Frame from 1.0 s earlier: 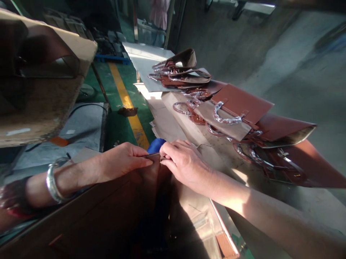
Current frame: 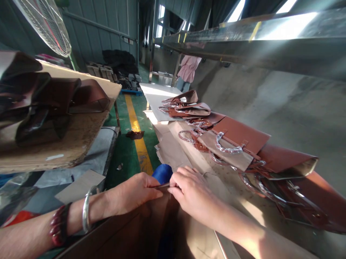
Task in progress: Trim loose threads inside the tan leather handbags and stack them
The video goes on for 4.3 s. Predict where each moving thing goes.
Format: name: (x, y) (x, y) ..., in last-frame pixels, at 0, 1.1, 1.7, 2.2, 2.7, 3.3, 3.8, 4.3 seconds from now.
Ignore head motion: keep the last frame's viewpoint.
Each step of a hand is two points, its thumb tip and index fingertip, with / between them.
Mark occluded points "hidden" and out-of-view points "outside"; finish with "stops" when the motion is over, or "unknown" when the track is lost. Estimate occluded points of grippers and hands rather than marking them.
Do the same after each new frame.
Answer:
tan leather handbag: (151, 230) (158, 231) (176, 208) (176, 204) (158, 232) (146, 244) (145, 250) (144, 249)
left hand: (162, 196)/(158, 204) (170, 196)/(161, 207) (172, 198)/(163, 200) (171, 195)/(177, 199) (174, 197)/(171, 205) (172, 198)/(184, 199) unknown
right hand: (171, 188)/(174, 190) (172, 185)/(173, 180) (167, 188)/(165, 193) (176, 191)/(171, 186) (188, 198)/(192, 208) (184, 199)/(183, 211) (181, 194)/(180, 198) (177, 186)/(180, 194)

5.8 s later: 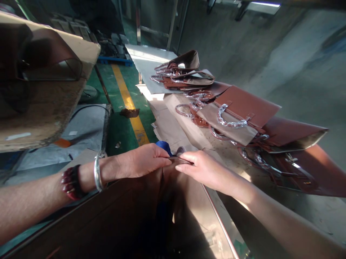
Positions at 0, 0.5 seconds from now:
tan leather handbag: (143, 214) (148, 204)
right hand: (177, 165)/(185, 171) (181, 164)/(197, 172)

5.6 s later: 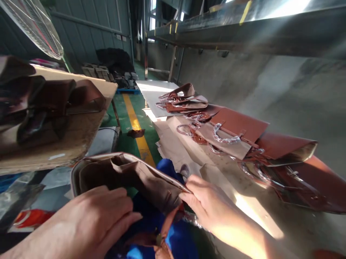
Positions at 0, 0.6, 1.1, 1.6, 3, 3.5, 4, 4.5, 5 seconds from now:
tan leather handbag: (132, 198) (142, 194) (145, 190) (144, 190) (146, 190) (148, 194) (144, 195) stops
left hand: (132, 208)/(125, 225) (168, 169)/(166, 177) (171, 167)/(169, 170) unknown
right hand: (183, 191)/(188, 207) (185, 181)/(190, 194) (179, 181)/(180, 183) (179, 175)/(185, 186) (180, 177)/(181, 183) (178, 180)/(185, 186) (175, 177)/(187, 186) stops

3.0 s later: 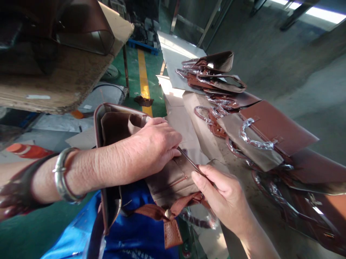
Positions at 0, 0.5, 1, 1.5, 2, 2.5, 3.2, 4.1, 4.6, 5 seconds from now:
tan leather handbag: (146, 176) (148, 183) (143, 183) (142, 180) (143, 179) (144, 178) (144, 178) (149, 173) (145, 169) (144, 169)
left hand: (178, 150)/(173, 151) (181, 155)/(174, 161) (168, 155)/(161, 153) (170, 146)/(162, 148) (171, 144)/(161, 149) (170, 143)/(161, 148) (168, 144)/(160, 150) (176, 137)/(169, 142) (172, 136)/(166, 141) (166, 142)/(163, 141)
right hand: (195, 175)/(193, 183) (190, 178)/(196, 188) (187, 173)/(201, 189) (188, 175)/(203, 190) (188, 173)/(202, 189) (188, 174)/(203, 188) (189, 173)/(203, 187) (196, 159)/(204, 173) (181, 155)/(191, 161) (175, 150)/(182, 156)

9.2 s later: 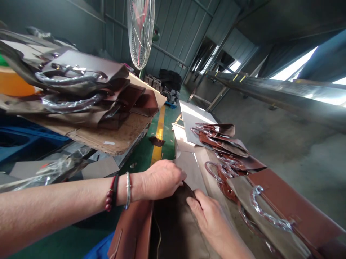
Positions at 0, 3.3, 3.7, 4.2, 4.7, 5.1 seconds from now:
tan leather handbag: (162, 227) outside outside outside outside outside
left hand: (180, 184)/(177, 185) (164, 252)/outside (155, 235)/(155, 233) (151, 227)/(157, 222) (148, 229)/(158, 217) (163, 240)/(165, 226)

